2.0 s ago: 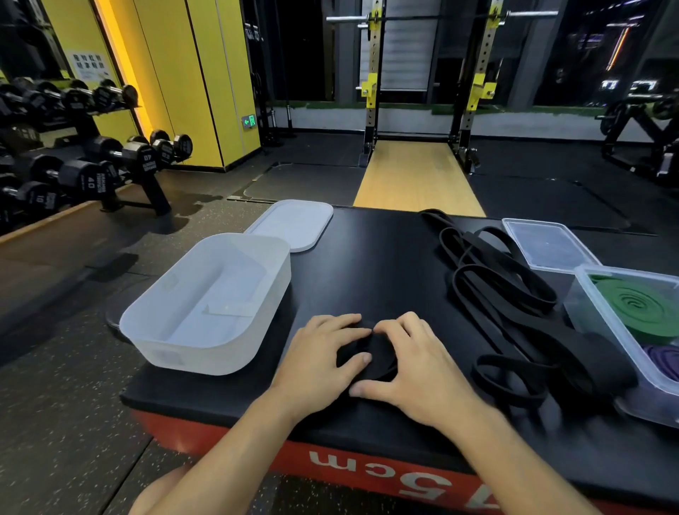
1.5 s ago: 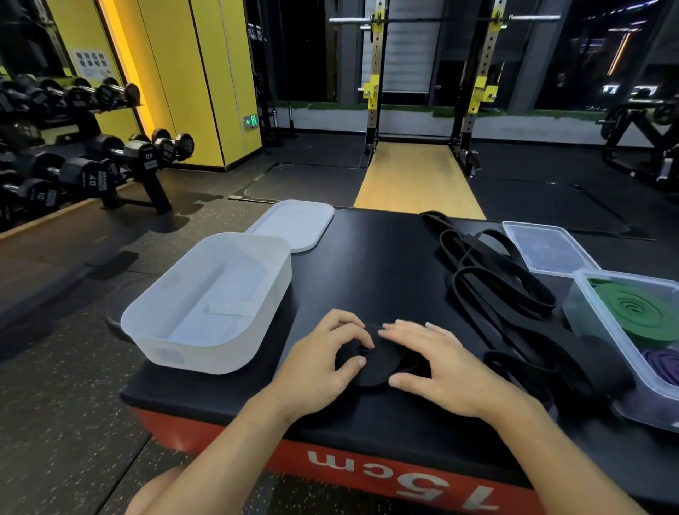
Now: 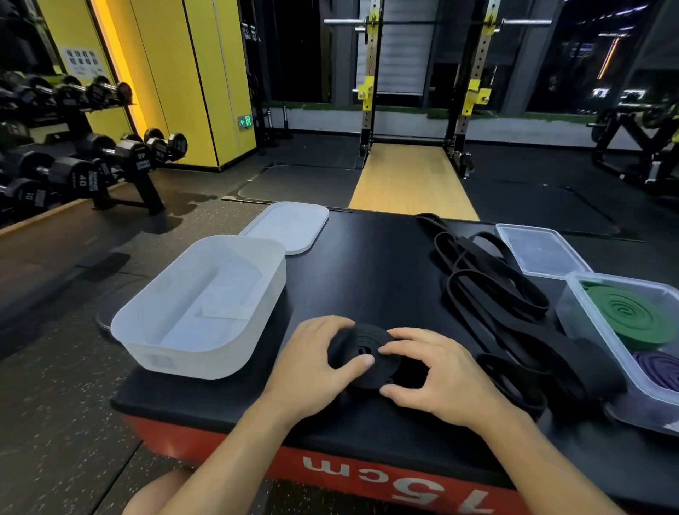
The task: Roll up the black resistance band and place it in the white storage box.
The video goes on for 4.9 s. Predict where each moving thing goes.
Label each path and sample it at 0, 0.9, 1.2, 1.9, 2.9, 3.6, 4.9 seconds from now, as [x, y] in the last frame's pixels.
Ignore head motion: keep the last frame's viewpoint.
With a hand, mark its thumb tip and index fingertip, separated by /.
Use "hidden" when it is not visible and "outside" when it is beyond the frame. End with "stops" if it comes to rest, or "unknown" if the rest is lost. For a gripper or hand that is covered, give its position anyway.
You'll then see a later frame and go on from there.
coiled black resistance band: [365, 355] [371, 364] [370, 365] [373, 360] [216, 290] [211, 331] [222, 333]
left hand: [370, 357]/[358, 321] [377, 402]/[357, 345] [370, 413]/[360, 339] [375, 392]/[353, 316] [168, 340]/[172, 340] [165, 341]/[165, 345] [196, 336]/[203, 329]
right hand: [382, 392]/[377, 347] [374, 413]/[377, 356] [377, 406]/[385, 356] [378, 402]/[394, 357] [223, 326]/[239, 281] [219, 349]/[185, 314] [191, 335]/[208, 324]

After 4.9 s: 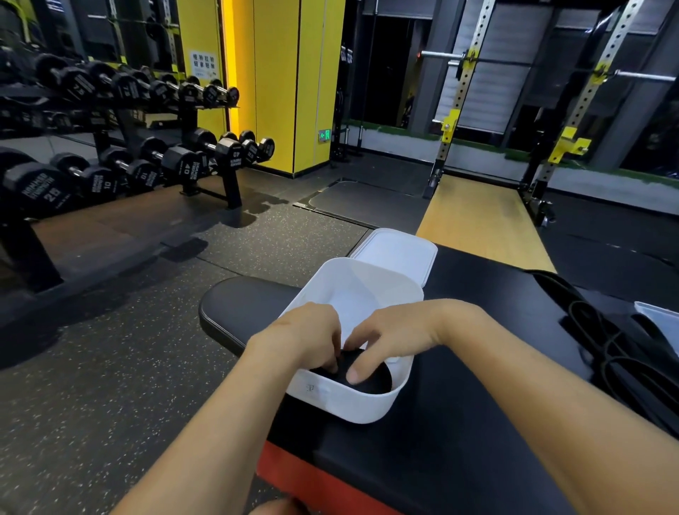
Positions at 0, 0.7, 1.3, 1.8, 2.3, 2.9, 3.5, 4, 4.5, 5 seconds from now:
coiled black resistance band: [361, 372] [358, 376] [347, 368] [348, 367] [348, 366] [354, 367] [360, 365] [362, 372] [375, 374] [370, 372]
left hand: [327, 365]/[333, 359] [329, 363]/[333, 355] [307, 342]/[318, 344] [306, 338]/[315, 341] [312, 367]/[313, 366] [332, 380]/[318, 379] [323, 375]/[336, 384] [336, 382]/[340, 364] [347, 383]/[344, 390] [369, 397]/[372, 343]
right hand: [347, 373]/[347, 358] [350, 374]/[362, 355] [342, 365]/[369, 349] [345, 364]/[370, 349] [345, 360]/[372, 350] [344, 361]/[372, 350] [350, 343]/[380, 337] [348, 344]/[373, 336] [360, 342]/[367, 337] [360, 348]/[369, 339]

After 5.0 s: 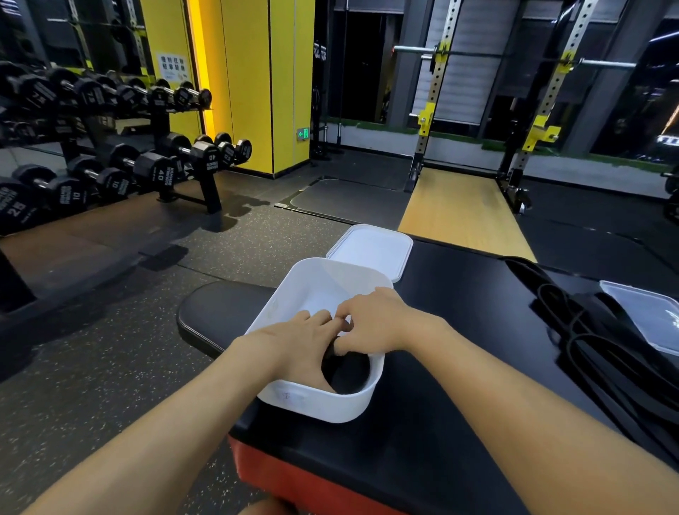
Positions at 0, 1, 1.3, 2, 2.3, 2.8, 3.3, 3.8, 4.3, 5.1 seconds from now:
narrow black resistance band: [594, 370] [594, 370] [594, 370] [594, 370] [594, 370] [594, 370] [594, 370] [594, 370] [595, 370] [491, 397]
left hand: [344, 392]/[346, 338] [342, 390]/[339, 351] [338, 382]/[332, 352] [328, 401]/[339, 351] [333, 396]/[342, 350] [347, 396]/[348, 351] [368, 365]/[353, 315] [500, 332]/[488, 299] [584, 392]/[582, 356] [527, 361]/[534, 320]
right hand: [333, 344]/[343, 335] [385, 320]/[381, 318] [384, 321]/[381, 319] [385, 319]/[384, 318] [385, 319]/[384, 318] [379, 320]/[380, 321] [521, 344]/[512, 359] [589, 356]/[576, 373] [630, 394]/[644, 362] [556, 390]/[517, 341]

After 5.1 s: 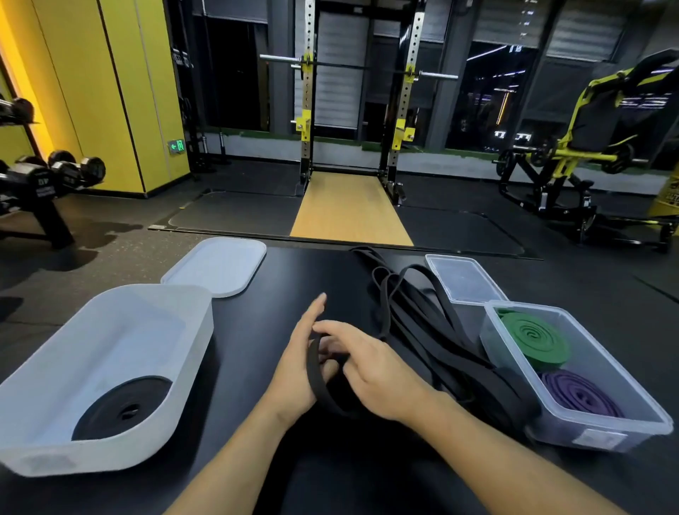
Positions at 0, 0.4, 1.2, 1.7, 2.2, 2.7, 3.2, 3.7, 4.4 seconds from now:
narrow black resistance band: [321, 382] [318, 368] [309, 355] [330, 363] [290, 335] [303, 343] [314, 338] [346, 214] [354, 91]
left hand: [336, 342]/[335, 304] [273, 323]/[283, 323] [254, 304]/[294, 329] [276, 312]/[298, 311] [332, 339]/[336, 332] [268, 313]/[280, 321] [283, 305]/[299, 312] [313, 191]/[325, 203] [399, 58]/[399, 66]
right hand: [352, 363]/[313, 328] [380, 352]/[375, 303] [319, 334]/[334, 334] [395, 337]/[395, 326] [306, 337]/[281, 288] [345, 371]/[350, 347] [363, 379]/[373, 365] [413, 185]/[394, 209] outside/[365, 18]

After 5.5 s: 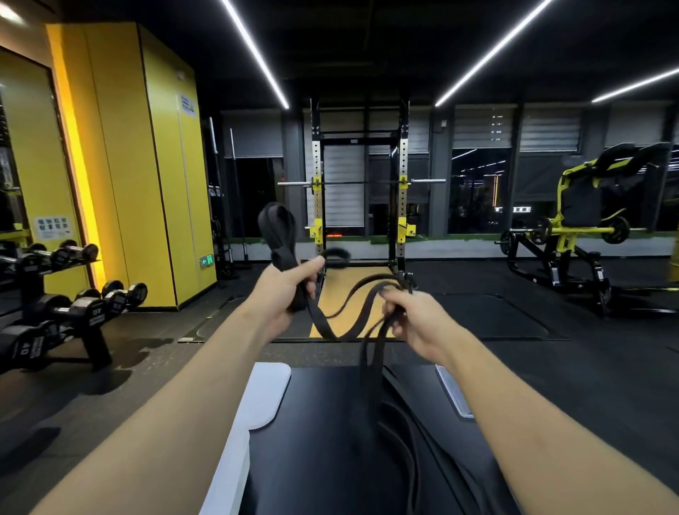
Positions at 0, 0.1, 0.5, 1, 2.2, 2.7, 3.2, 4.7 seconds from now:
narrow black resistance band: [334, 324] [337, 312] [344, 306] [334, 349] [349, 484] [335, 501] [362, 493] [340, 449]
wide black resistance band: [422, 451] [422, 451] [422, 451] [422, 451] [452, 444] [448, 470] stops
left hand: [322, 264]/[314, 271] [341, 284]/[326, 292] [372, 337]/[365, 327] [343, 368]/[349, 366] [356, 456]/[350, 455] [329, 475]/[328, 457] [339, 476]/[321, 467] [335, 511]/[343, 481]
right hand: [380, 296]/[382, 303] [376, 272]/[375, 270] [355, 254]/[348, 254] [347, 340]/[336, 345] [410, 461]/[428, 445] [339, 480]/[361, 450] [389, 469]/[392, 465] [353, 495]/[349, 483]

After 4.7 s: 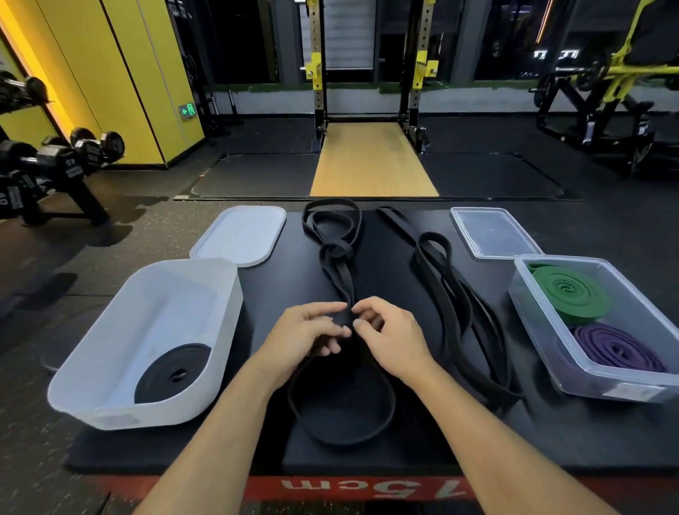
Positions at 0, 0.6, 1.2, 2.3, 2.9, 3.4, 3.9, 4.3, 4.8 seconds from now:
left hand: [335, 336]/[344, 311] [285, 318]/[286, 307] [315, 339]/[307, 324] [335, 335]/[335, 328] [323, 322]/[329, 314] [310, 342]/[320, 337] [309, 350]/[321, 340] [315, 346]/[319, 340] [352, 388]/[348, 379]
right hand: [354, 323]/[351, 313] [396, 323]/[397, 314] [347, 344]/[347, 327] [346, 345]/[330, 338] [322, 428]/[341, 400] [349, 388]/[347, 381] [355, 382]/[344, 353] [364, 379]/[342, 374] [362, 377]/[345, 375]

